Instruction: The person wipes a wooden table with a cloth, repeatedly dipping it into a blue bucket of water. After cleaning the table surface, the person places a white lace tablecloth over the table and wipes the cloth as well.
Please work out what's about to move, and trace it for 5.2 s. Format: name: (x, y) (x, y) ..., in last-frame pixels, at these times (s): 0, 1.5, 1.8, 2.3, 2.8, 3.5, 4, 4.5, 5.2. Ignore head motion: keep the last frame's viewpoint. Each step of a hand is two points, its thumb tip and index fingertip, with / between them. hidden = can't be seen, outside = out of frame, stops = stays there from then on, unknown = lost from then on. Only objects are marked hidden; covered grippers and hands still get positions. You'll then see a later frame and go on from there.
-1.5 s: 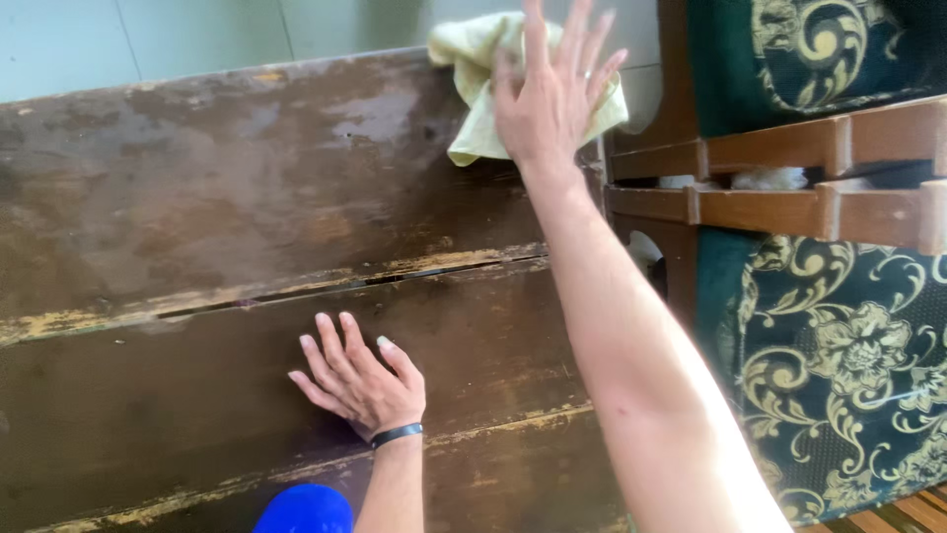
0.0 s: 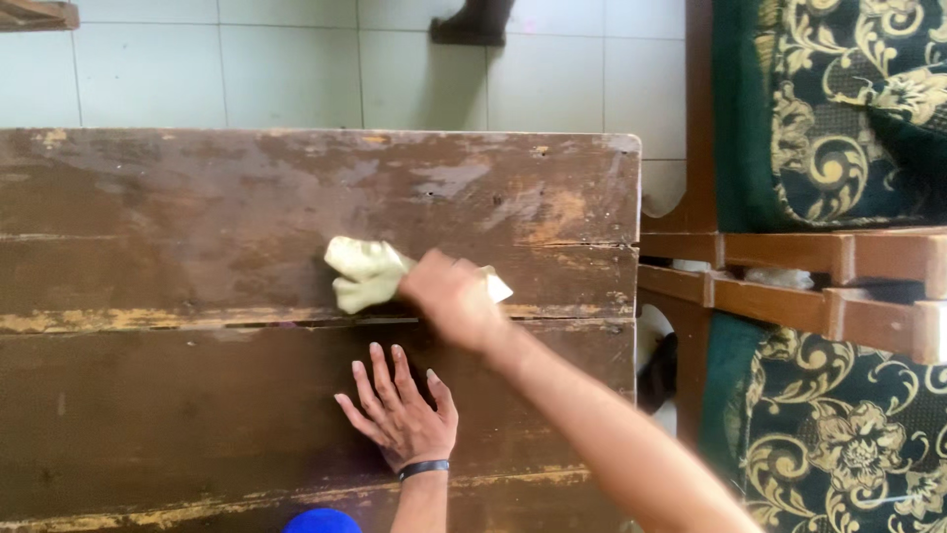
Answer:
pale yellow cloth: (382, 275) (496, 243) (512, 233) (589, 378) (548, 387) (445, 332) (564, 347) (544, 394) (447, 321)
left hand: (428, 373)/(394, 345) (428, 372)/(395, 343) (427, 370)/(394, 344) (428, 366)/(396, 338) (427, 367)/(398, 340) (410, 374)/(392, 344) (425, 366)/(396, 347) (478, 508)/(450, 479) (463, 510)/(429, 483)
right hand: (415, 283)/(400, 275) (484, 268)/(463, 239) (478, 294)/(479, 270) (572, 362)/(581, 350) (545, 401)/(558, 377) (483, 366)/(467, 346) (552, 385)/(550, 367) (546, 440)/(527, 411) (434, 356)/(427, 344)

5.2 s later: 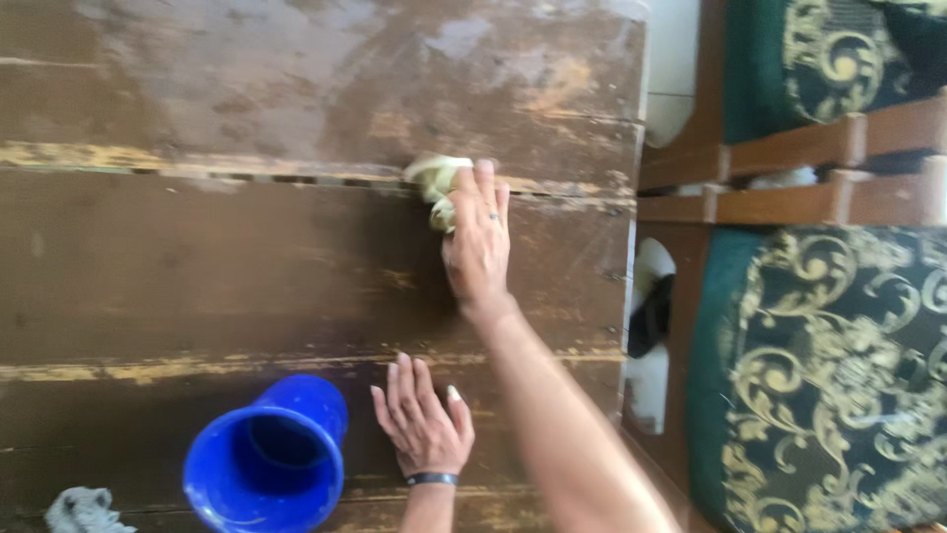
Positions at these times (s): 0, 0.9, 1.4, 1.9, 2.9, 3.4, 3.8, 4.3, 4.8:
pale yellow cloth: (441, 188) (615, 180) (550, 225) (555, 286) (297, 92) (113, 214) (110, 50) outside outside
left hand: (451, 391)/(417, 362) (449, 386)/(422, 358) (447, 384)/(420, 357) outside/(473, 511) (41, 279)/outside (31, 281)/(1, 247) (27, 286)/outside (43, 289)/outside (34, 288)/outside
right hand: (426, 223)/(419, 213) (615, 240)/(625, 205) (537, 263)/(568, 233) (542, 307)/(577, 285) (283, 166)/(267, 122) (169, 260)/(135, 224) (120, 145)/(99, 86) (308, 26)/(314, 9) outside

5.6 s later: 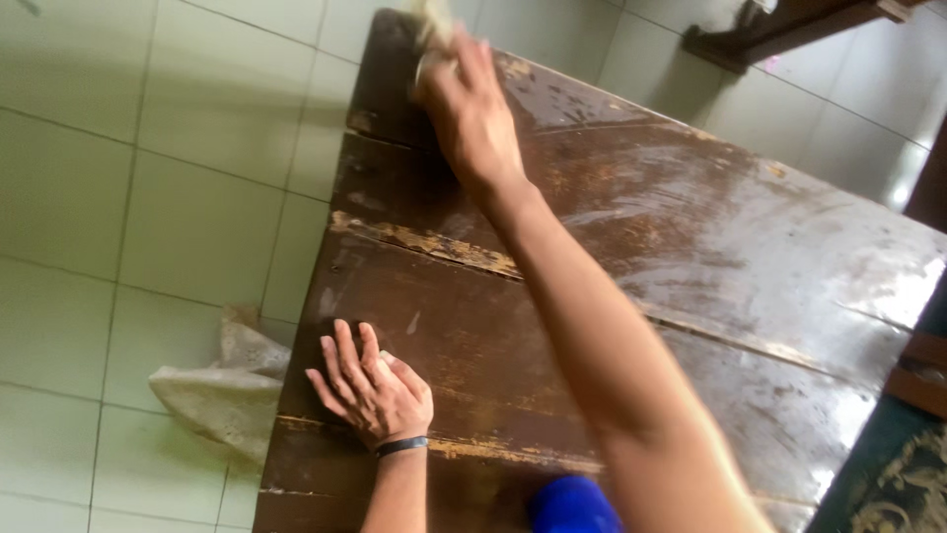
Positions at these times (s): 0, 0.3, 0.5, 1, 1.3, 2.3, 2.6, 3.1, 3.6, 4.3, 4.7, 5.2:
pale yellow cloth: (434, 37) (759, 193) (879, 264) (443, 66) (397, 77) (690, 249) (597, 247) (635, 244) (644, 100) (374, 169) (362, 289) (553, 286)
left hand: (380, 355)/(357, 323) (375, 354)/(354, 322) (378, 352)/(354, 320) (381, 353)/(353, 322) (379, 355)/(354, 322) (377, 349)/(355, 319) (378, 347)/(358, 317) (380, 349)/(362, 322) (381, 352)/(358, 322) (380, 347)/(353, 322) (356, 440)/(319, 430) (375, 430)/(337, 418)
right hand: (448, 104)/(432, 91) (737, 231)/(719, 213) (838, 227)/(839, 217) (439, 91)/(427, 71) (389, 113)/(382, 82) (674, 249)/(692, 234) (619, 268)/(621, 251) (656, 270)/(661, 251) (633, 152)/(655, 123) (379, 214)/(373, 173) (385, 304)/(356, 296) (552, 292)/(546, 285)

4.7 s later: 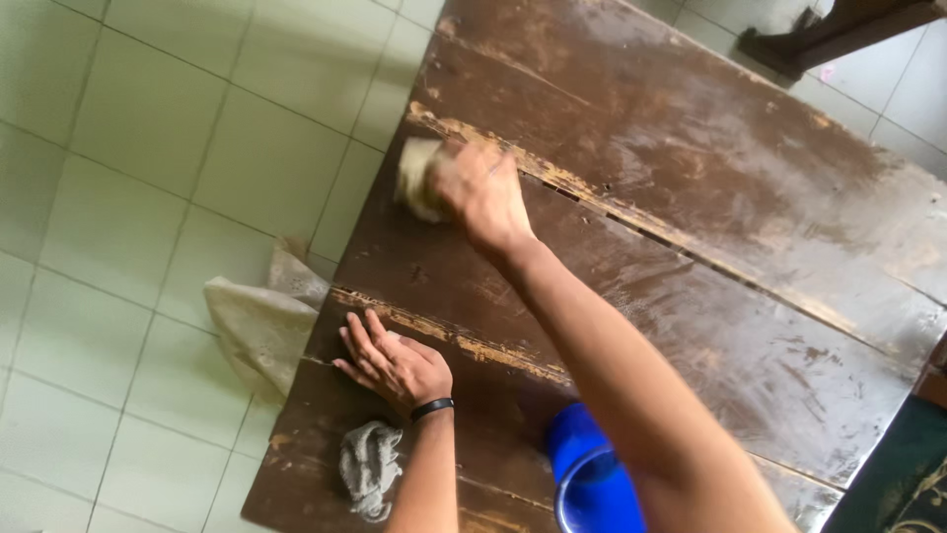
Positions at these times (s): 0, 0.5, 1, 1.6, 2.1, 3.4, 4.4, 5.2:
pale yellow cloth: (426, 178) (598, 209) (605, 301) (808, 335) (770, 383) (760, 435) (853, 412) outside
left hand: (392, 333)/(364, 309) (412, 325)/(380, 305) (435, 317)/(411, 288) (436, 318)/(411, 289) (431, 320)/(415, 286) outside/(728, 522) (702, 524)/(708, 495) outside
right hand: (443, 197)/(420, 182) (597, 213)/(590, 210) (631, 311)/(645, 334) (794, 341)/(822, 335) (755, 388)/(757, 390) (814, 425)/(799, 397) (860, 433)/(874, 427) outside

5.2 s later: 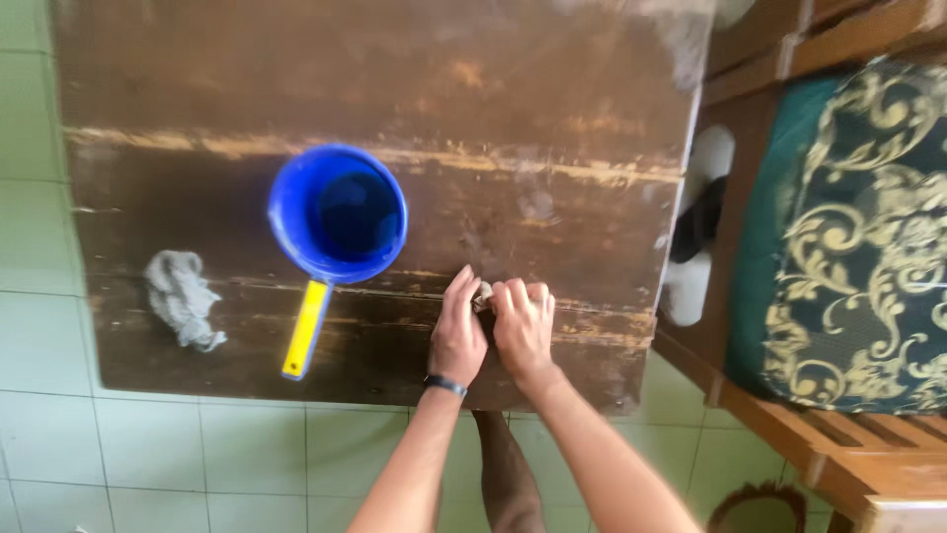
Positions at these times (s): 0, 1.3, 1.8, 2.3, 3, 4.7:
pale yellow cloth: (482, 296) (333, 296) hidden hidden (557, 284) (141, 181)
blue water dipper with yellow handle: (337, 215) (255, 373) (319, 346) (580, 260) (659, 256) (552, 257)
frayed grey rag: (182, 299) (182, 299) (182, 299) (182, 299) (182, 299) (152, 336)
left hand: (474, 306)/(475, 279) (262, 444)/(217, 435) (296, 431)/(250, 406) (517, 331)/(523, 273) (603, 326)/(615, 270) (160, 351)/(149, 329)
right hand: (503, 296)/(499, 286) (353, 307)/(324, 280) (329, 327)/(306, 300) (473, 360)/(469, 330) (572, 312)/(551, 300) (173, 191)/(186, 163)

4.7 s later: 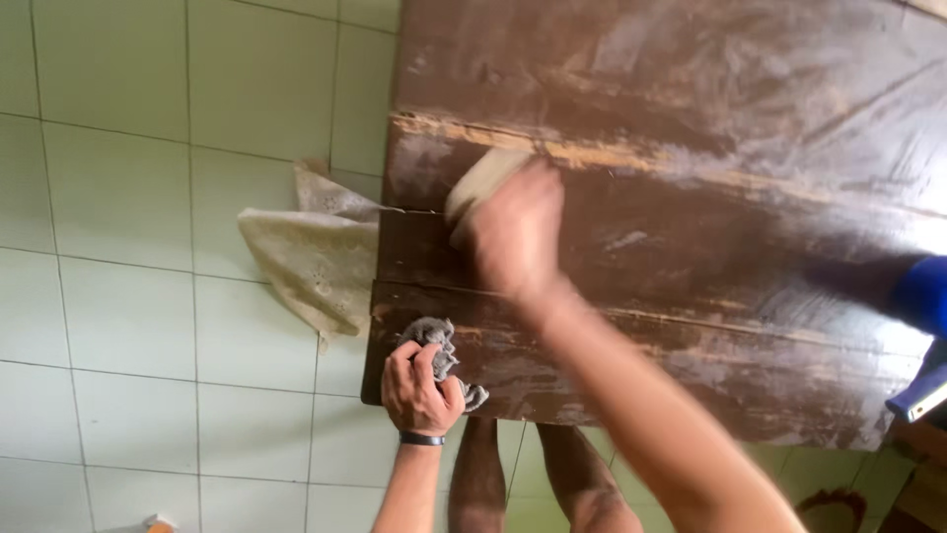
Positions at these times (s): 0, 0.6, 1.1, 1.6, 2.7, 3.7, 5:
pale yellow cloth: (482, 188) (371, 307) (435, 312) (498, 317) (741, 339) (938, 512) (928, 271)
frayed grey rag: (436, 352) (406, 414) (373, 339) (415, 281) (439, 297) stops
left hand: (439, 368)/(431, 344) (382, 411)/(379, 399) (346, 336)/(337, 333) (411, 304)/(413, 284) (639, 370)/(642, 352) (663, 361)/(663, 339) (732, 355)/(728, 331)
right hand: (530, 204)/(538, 173) (362, 296)/(361, 287) (364, 406)/(364, 387) (494, 338)/(497, 324) (721, 361)/(721, 364) outside (916, 283)/(915, 290)

